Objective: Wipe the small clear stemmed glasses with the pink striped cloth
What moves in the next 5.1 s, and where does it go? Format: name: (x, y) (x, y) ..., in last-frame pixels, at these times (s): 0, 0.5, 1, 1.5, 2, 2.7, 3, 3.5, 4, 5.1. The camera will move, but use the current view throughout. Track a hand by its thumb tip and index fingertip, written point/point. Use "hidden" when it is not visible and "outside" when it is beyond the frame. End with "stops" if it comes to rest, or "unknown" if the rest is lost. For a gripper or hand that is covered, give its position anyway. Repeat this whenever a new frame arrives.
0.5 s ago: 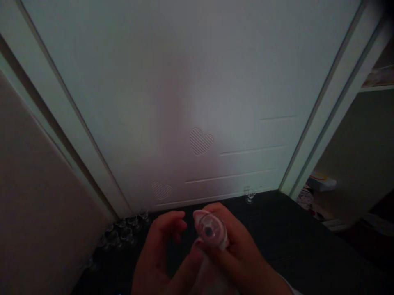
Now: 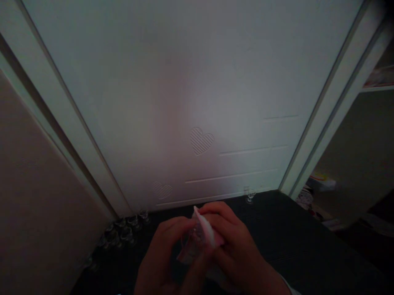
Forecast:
small clear stemmed glass: (196, 238) (206, 231) (206, 230) (201, 227) (202, 227) (206, 225) (202, 227) (203, 233) (216, 242) (210, 234)
pink striped cloth: (208, 238) (217, 226) (223, 233) (224, 242) (219, 242) (219, 237) (217, 236) (214, 238) (226, 246) hidden
right hand: (203, 237)/(191, 225) (210, 227)/(204, 202) (215, 230)/(204, 203) (221, 223)/(213, 203) (224, 212)/(204, 209) (215, 214)/(209, 219) (216, 215)/(211, 213) (220, 218)/(208, 221) (229, 211)/(226, 235) unknown

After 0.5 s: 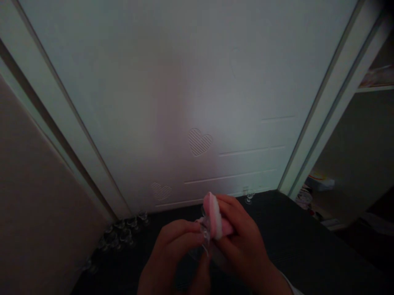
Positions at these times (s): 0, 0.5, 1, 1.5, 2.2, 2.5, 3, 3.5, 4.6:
small clear stemmed glass: (206, 231) (206, 230) (201, 227) (202, 227) (205, 225) (202, 227) (203, 233) (216, 242) (210, 234)
pink striped cloth: (217, 225) (223, 233) (225, 242) (219, 242) (219, 237) (217, 236) (214, 238) (226, 246) hidden
right hand: (210, 227)/(203, 202) (215, 230)/(204, 203) (221, 222)/(213, 202) (223, 212)/(203, 208) (214, 214)/(209, 219) (216, 214)/(211, 213) (220, 218)/(208, 221) (229, 210)/(226, 235) unknown

